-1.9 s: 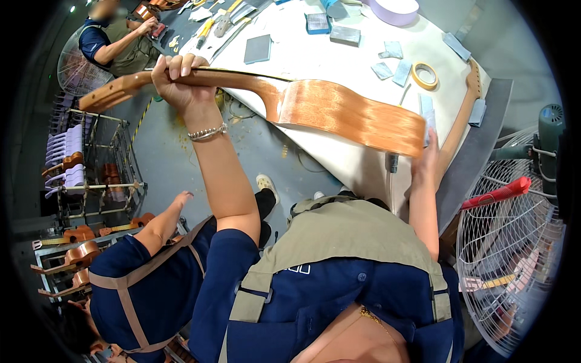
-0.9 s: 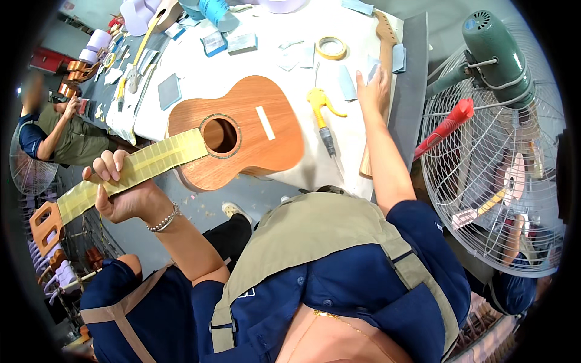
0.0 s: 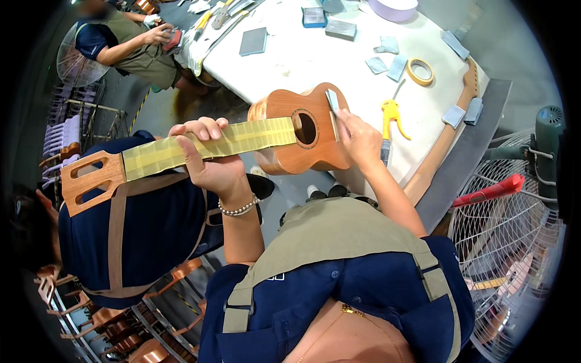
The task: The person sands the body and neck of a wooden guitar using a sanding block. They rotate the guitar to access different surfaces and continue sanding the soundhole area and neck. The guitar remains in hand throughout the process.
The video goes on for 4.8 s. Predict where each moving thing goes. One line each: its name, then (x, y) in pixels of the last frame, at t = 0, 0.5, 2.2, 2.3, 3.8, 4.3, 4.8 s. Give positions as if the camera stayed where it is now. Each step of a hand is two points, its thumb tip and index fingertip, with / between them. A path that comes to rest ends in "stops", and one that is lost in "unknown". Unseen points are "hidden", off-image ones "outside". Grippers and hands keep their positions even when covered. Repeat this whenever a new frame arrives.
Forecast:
wooden guitar with taped fretboard: (289, 132) (286, 113) (263, 71) (265, 71) (281, 85) (284, 93) (290, 82)
light blue sanding pad: (333, 103) (337, 119) (312, 68) (312, 68) (314, 84) (296, 59) (355, 67)
left hand: (174, 138)/(183, 126) (192, 41)/(212, 41) (243, 26)/(246, 33) (243, 26)/(246, 33) (176, 11)/(187, 18) (157, 30)/(168, 40) (158, 58)/(165, 70)
right hand: (344, 123)/(341, 112) (329, 139)/(340, 111) (325, 107)/(332, 83) (325, 107)/(331, 82) (311, 121)/(305, 85) (301, 92)/(309, 65) (336, 84)/(346, 68)

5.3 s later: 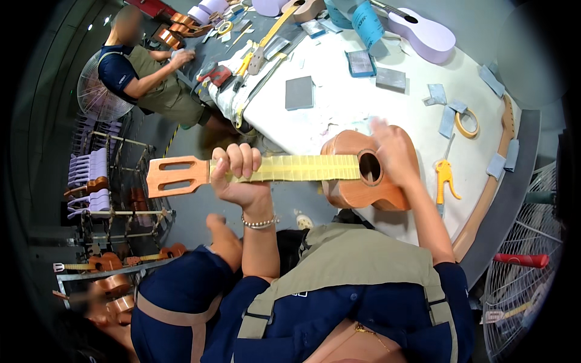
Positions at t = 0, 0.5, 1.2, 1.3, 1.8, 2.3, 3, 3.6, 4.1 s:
wooden guitar with taped fretboard: (356, 168) (366, 171) (370, 167) (374, 167) (368, 176) (364, 190) (368, 195) (370, 194) (374, 177)
light blue sanding pad: (374, 129) (408, 146) (410, 150) (410, 151) (411, 153) (409, 183) (390, 183) (371, 183) (395, 190)
left hand: (220, 159)/(227, 169) (211, 169)/(223, 179) (233, 183)/(238, 190) (239, 181)/(241, 189) (235, 204)/(240, 213) (234, 244)/(243, 250) (240, 254)/(247, 254) (238, 252)/(248, 254) (227, 178)/(236, 184)
right hand: (382, 144)/(384, 120) (396, 163)/(401, 142) (385, 160)/(389, 131) (383, 138)/(383, 115) (394, 173)/(401, 150) (402, 208)/(408, 181) (402, 171)/(409, 150) (361, 223)/(375, 186) (392, 223)/(392, 197)

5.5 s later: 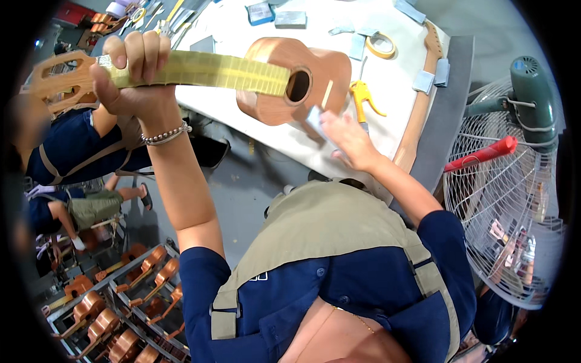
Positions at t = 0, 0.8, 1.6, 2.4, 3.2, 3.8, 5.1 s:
wooden guitar with taped fretboard: (284, 83) (279, 105) (253, 107) (240, 130) (250, 135) (242, 161) (252, 82)
light blue sanding pad: (317, 121) (302, 108) hidden hidden (220, 114) (291, 109) (287, 65)
left hand: (96, 63)/(123, 62) (76, 106)/(122, 74) (86, 147)/(114, 135) (136, 180)/(141, 185) (209, 169)/(214, 161) (212, 175)/(216, 171) (197, 71)/(195, 67)
right hand: (330, 146)/(324, 119) (290, 117)/(285, 65) (268, 132)/(261, 77) (292, 112)/(301, 72) (227, 167)/(218, 125) (297, 115)/(299, 102) (271, 95)/(277, 53)

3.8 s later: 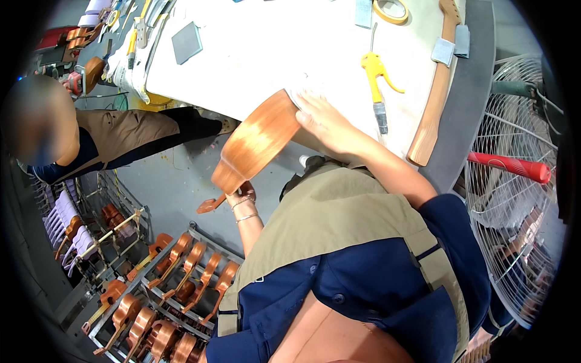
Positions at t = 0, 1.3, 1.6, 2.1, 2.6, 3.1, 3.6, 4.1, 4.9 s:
wooden guitar with taped fretboard: (250, 150) (237, 97) (225, 120) (217, 117) (225, 163) (244, 156) (250, 150) (244, 156) (246, 149)
light blue sanding pad: (293, 98) (278, 62) (317, 53) (234, 123) (293, 79) (271, 86) (203, 155) (245, 80) (218, 187)
left hand: (221, 171)/(225, 165) (164, 104)/(163, 94) (147, 155)/(155, 135) (163, 127)/(162, 113) (177, 214)/(179, 209) (201, 190)/(198, 181) (208, 197)/(200, 189) (205, 196)/(201, 188) (209, 193)/(207, 188)
right hand: (301, 107)/(301, 86) (264, 108)/(262, 44) (313, 74)/(308, 43) (226, 148)/(209, 74) (296, 73)/(275, 75) (264, 126)/(258, 91) (233, 165)/(204, 140) (259, 101)/(246, 78) (253, 198)/(226, 172)

